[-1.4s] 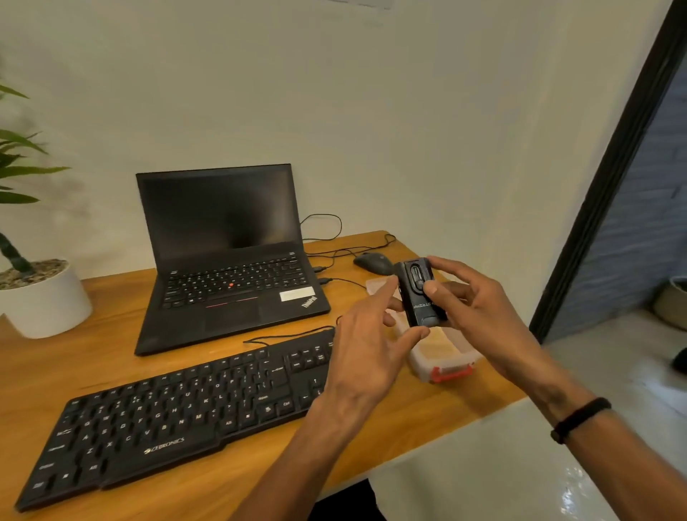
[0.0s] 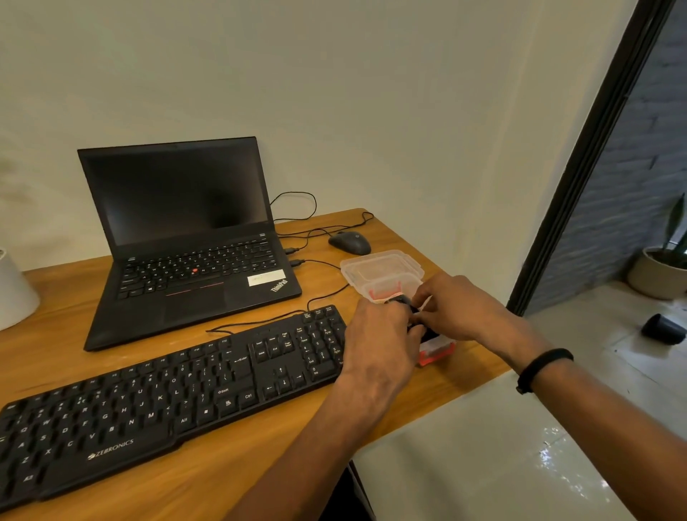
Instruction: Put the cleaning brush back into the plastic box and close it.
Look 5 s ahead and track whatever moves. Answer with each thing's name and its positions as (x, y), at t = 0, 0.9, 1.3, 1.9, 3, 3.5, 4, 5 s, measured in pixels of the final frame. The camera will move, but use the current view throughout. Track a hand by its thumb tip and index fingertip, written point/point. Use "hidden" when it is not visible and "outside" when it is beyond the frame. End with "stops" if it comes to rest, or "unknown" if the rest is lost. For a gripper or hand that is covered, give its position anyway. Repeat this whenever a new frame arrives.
clear plastic box with red latches: (429, 342) (429, 342) (429, 342) (429, 342) (429, 342) (413, 328) (412, 328) (410, 324)
clear plastic lid: (381, 271) (381, 271) (381, 271) (382, 261) (415, 304) stops
left hand: (422, 316)/(417, 304) (367, 326)/(366, 315) (324, 271)/(335, 278) (343, 261)/(344, 269) (382, 274)/(377, 278) (383, 273)/(380, 277) (384, 279)/(375, 282) (373, 282)/(371, 271)
right hand: (411, 317)/(410, 308) (374, 302)/(362, 286) (400, 249)/(403, 241) (421, 266)/(419, 254) (452, 314)/(460, 317) (453, 323)/(455, 329) (448, 328)/(449, 342) (449, 326)/(461, 324)

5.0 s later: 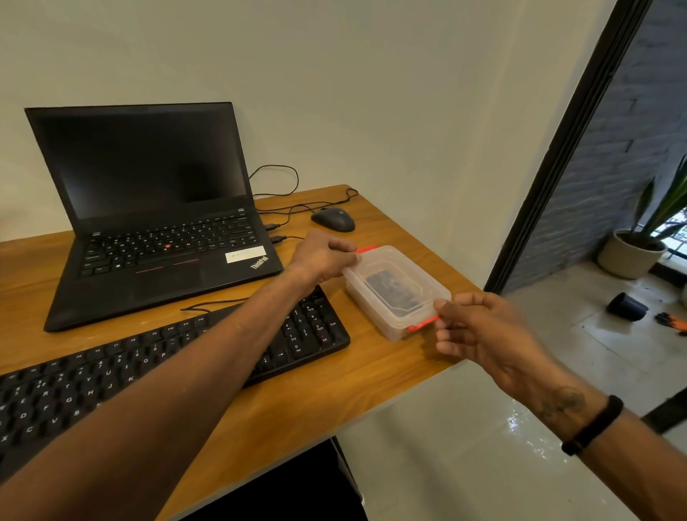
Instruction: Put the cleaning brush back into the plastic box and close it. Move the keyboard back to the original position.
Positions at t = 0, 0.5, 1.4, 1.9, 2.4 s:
clear plastic box with red latches: (395, 300) (389, 296) (370, 254) stops
clear plastic lid: (396, 284) (391, 281) (371, 241) stops
black external keyboard: (161, 371) (161, 371) (161, 371) (181, 363) (190, 338)
left hand: (358, 259)/(355, 247) (359, 250)/(360, 242) (261, 310)/(256, 273) (95, 450)/(102, 380) (111, 410)/(114, 351)
right hand: (435, 301)/(446, 300) (419, 297)/(433, 302) (290, 328)/(302, 300) (202, 404)/(197, 346) (209, 372)/(206, 324)

